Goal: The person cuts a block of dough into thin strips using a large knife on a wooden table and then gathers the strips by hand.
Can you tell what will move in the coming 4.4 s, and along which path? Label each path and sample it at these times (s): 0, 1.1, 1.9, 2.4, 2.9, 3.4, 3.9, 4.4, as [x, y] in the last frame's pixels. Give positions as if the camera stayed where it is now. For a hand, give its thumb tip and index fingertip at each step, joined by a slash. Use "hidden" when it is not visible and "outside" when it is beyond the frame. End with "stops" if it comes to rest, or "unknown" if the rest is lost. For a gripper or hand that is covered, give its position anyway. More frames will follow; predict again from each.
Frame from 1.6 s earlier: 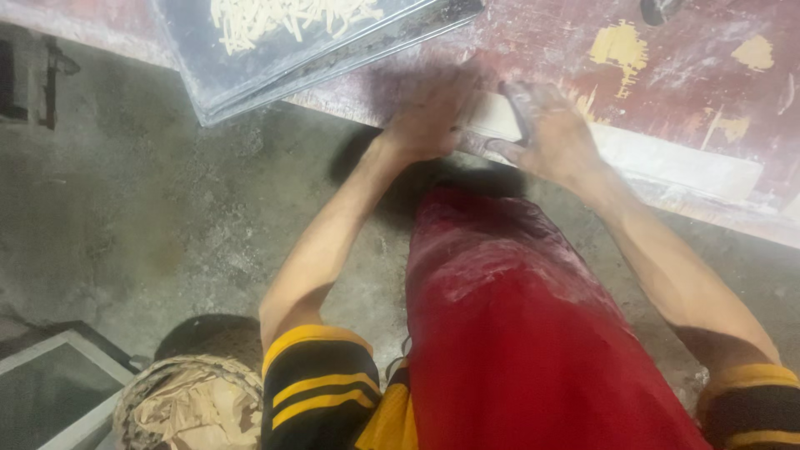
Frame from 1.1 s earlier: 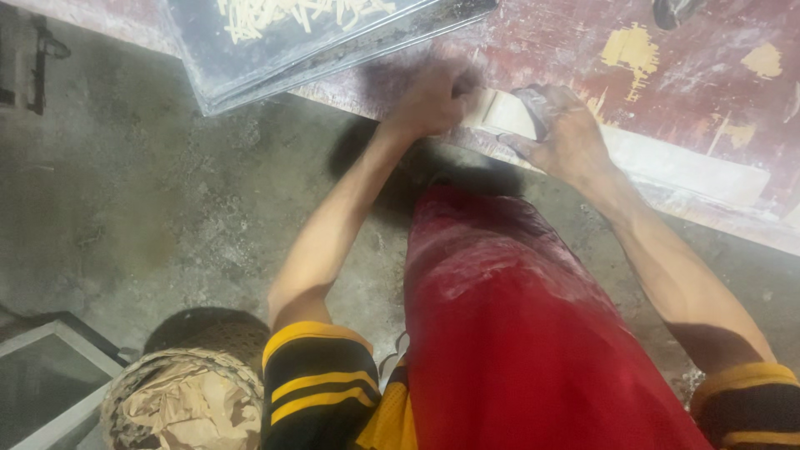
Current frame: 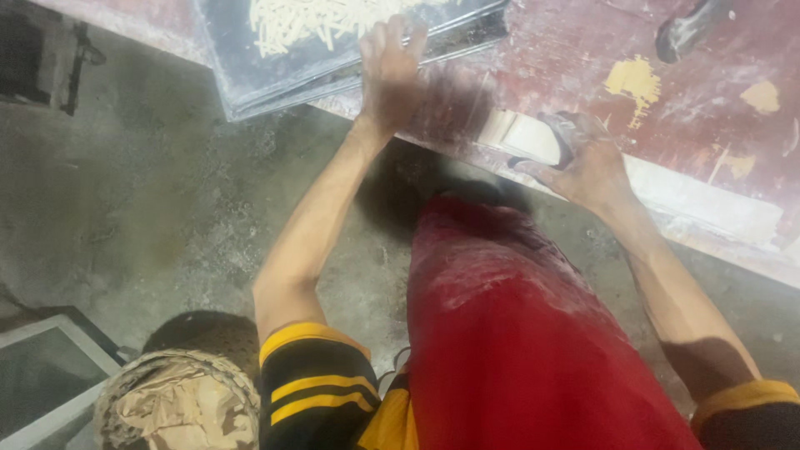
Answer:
large metal knife: [691, 27] [691, 27] hidden hidden [507, 39] [469, 126] [414, 98] [414, 98]
long flat block of dough: [638, 179] [638, 179] [638, 179] [638, 179] [638, 179] [638, 179] [595, 178] [600, 192]
right hand: [516, 168]/[545, 111] [735, 235]/[750, 226] [745, 224]/[741, 220] outside [627, 175]/[644, 138] [508, 159]/[535, 91] [614, 224]/[646, 167] [617, 224]/[643, 175]

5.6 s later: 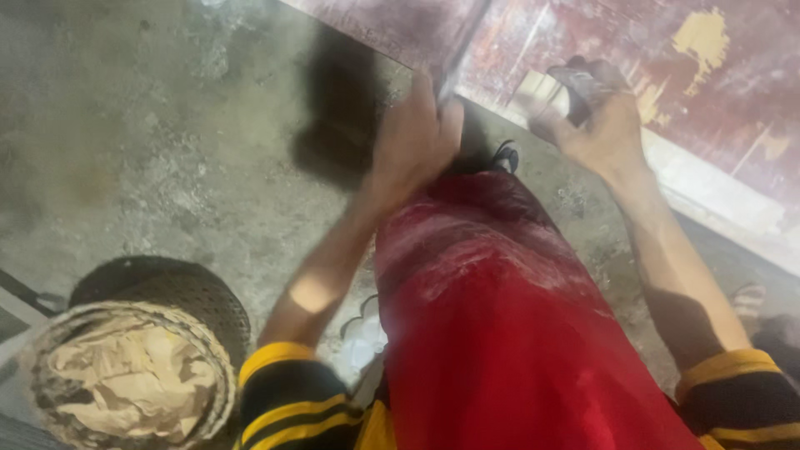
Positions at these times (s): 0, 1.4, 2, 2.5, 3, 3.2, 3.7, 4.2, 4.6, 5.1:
large metal knife: [461, 50] [500, 81] [505, 67] [504, 74] [492, 47] [497, 68] [492, 52] [500, 52] [499, 81] [481, 99]
left hand: [453, 105]/[435, 86] [480, 164]/[468, 175] [496, 145]/[484, 155] [486, 161]/[469, 174] [495, 121]/[477, 135] [479, 163]/[461, 175] [496, 114]/[478, 130] [498, 120]/[475, 135] [478, 171]/[459, 185] [473, 161]/[454, 169]
right hand: [528, 111]/[553, 70] [535, 77]/[544, 63] [531, 75]/[541, 61] [536, 84]/[539, 66] [518, 76]/[538, 63] [519, 74]/[535, 61] [522, 76]/[538, 66] [517, 72]/[533, 62] [522, 70]/[534, 57] [517, 77]/[533, 63]

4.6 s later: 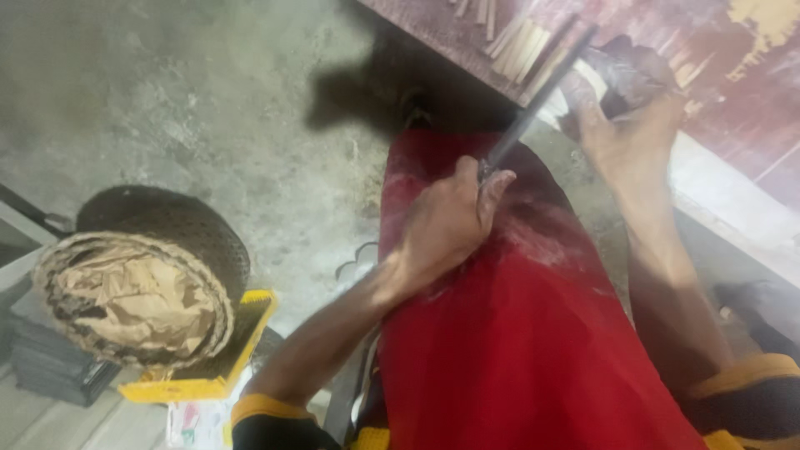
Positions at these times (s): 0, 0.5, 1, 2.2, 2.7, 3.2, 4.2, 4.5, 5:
large metal knife: [539, 100] [514, 116] [539, 99] [533, 109] [540, 106] [545, 96] [540, 109] [527, 119] [537, 112]
left hand: [495, 184]/[470, 190] [491, 171]/[467, 172] [502, 183]/[477, 194] [508, 168]/[484, 181] [494, 198]/[467, 204] [495, 186]/[472, 194] [497, 185]/[472, 193] [498, 180]/[472, 189] [489, 200]/[464, 207]
right hand: [565, 76]/[581, 57] [557, 80]/[577, 61] [565, 82]/[590, 63] [557, 79]/[577, 65] [564, 91]/[582, 70] [566, 88]/[590, 73] [566, 90]/[573, 72] stops

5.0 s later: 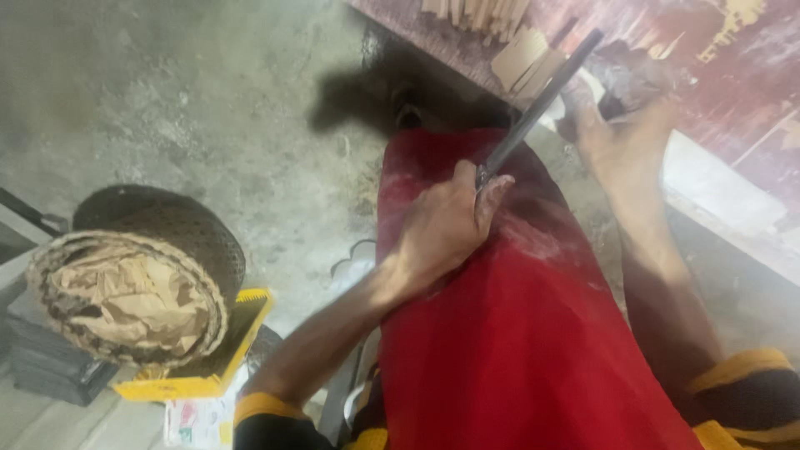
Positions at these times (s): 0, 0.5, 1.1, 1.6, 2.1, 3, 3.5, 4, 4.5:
large metal knife: [540, 105] [535, 88] [543, 84] [534, 103] [543, 62] [541, 91] [552, 63] [554, 70] [471, 68]
bunch of thin dough strips: [478, 15] [478, 15] [478, 15] [478, 15] [478, 15] [478, 15] [478, 15] [478, 15] [463, 23]
left hand: [491, 193]/[466, 200] [502, 164]/[474, 169] [507, 156]/[482, 154] [493, 183]/[468, 191] [518, 138]/[490, 142] [495, 177]/[474, 178] [530, 130]/[498, 138] [517, 144]/[491, 153] [455, 145]/[441, 164]
right hand: [568, 78]/[575, 59] [560, 77]/[576, 60] [560, 81]/[576, 63] [561, 85]/[575, 66] [551, 89]/[567, 71] [564, 87]/[579, 73] [563, 85]/[580, 64] [562, 92]/[578, 71] [556, 95]/[569, 78]

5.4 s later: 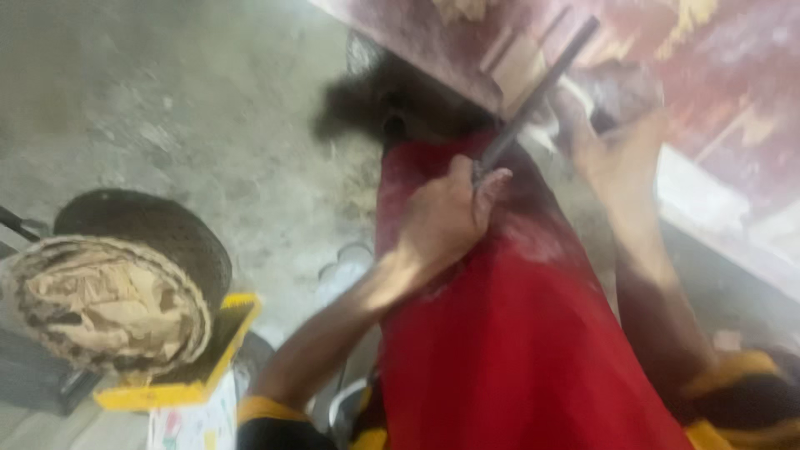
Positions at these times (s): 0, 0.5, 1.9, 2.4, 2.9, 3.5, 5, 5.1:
large metal knife: [538, 96] [542, 76] [541, 109] [481, 85] [533, 123] [533, 124] [523, 107] [526, 126]
bunch of thin dough strips: [462, 9] hidden hidden [478, 43] [432, 35] stops
left hand: [503, 169]/[476, 173] [517, 135]/[485, 147] [506, 175]/[478, 184] [458, 175]/[439, 188] [494, 193]/[468, 201] [485, 206]/[462, 210] [474, 184]/[453, 200] [490, 197]/[463, 206]
right hand: [562, 89]/[587, 72] [555, 90]/[563, 77] [570, 94]/[586, 79] [554, 108]/[569, 87] [565, 95]/[569, 85] [564, 101]/[562, 93] [560, 103]/[568, 95] [559, 106]/[563, 96]

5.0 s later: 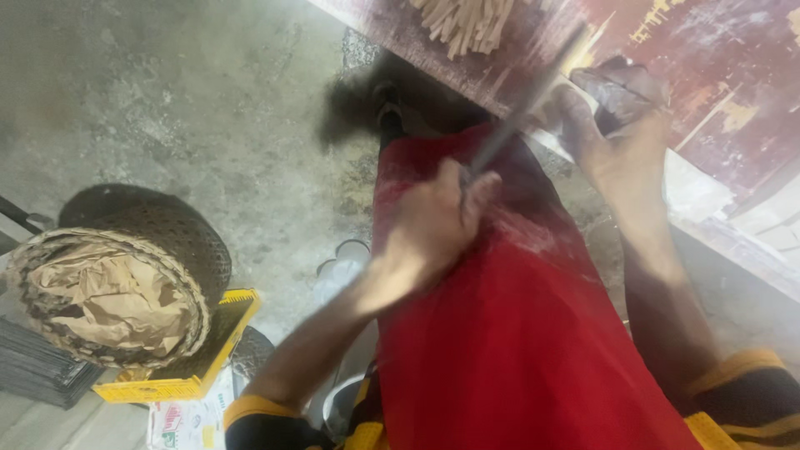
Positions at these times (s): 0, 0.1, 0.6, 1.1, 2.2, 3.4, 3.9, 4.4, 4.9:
large metal knife: [526, 104] [530, 123] [531, 80] [538, 116] [513, 126] [530, 114] [541, 80] [550, 79] [461, 81]
bunch of thin dough strips: [465, 22] [465, 22] [465, 22] [465, 22] [465, 22] [465, 22] [465, 22] [465, 22] [431, 41]
left hand: [478, 181]/[457, 198] [495, 194]/[467, 204] [509, 141]/[478, 153] [499, 188]/[473, 201] [491, 171]/[466, 179] [485, 197]/[462, 201] [512, 146]/[482, 154] [507, 161]/[478, 171] [438, 163]/[418, 173]
right hand: [563, 99]/[571, 91] [562, 102]/[566, 92] [547, 93]/[560, 82] [567, 97]/[564, 82] [555, 92]/[569, 80] [552, 109]/[555, 89] [547, 107]/[553, 96] [550, 111]/[552, 110] [530, 116]/[549, 128]

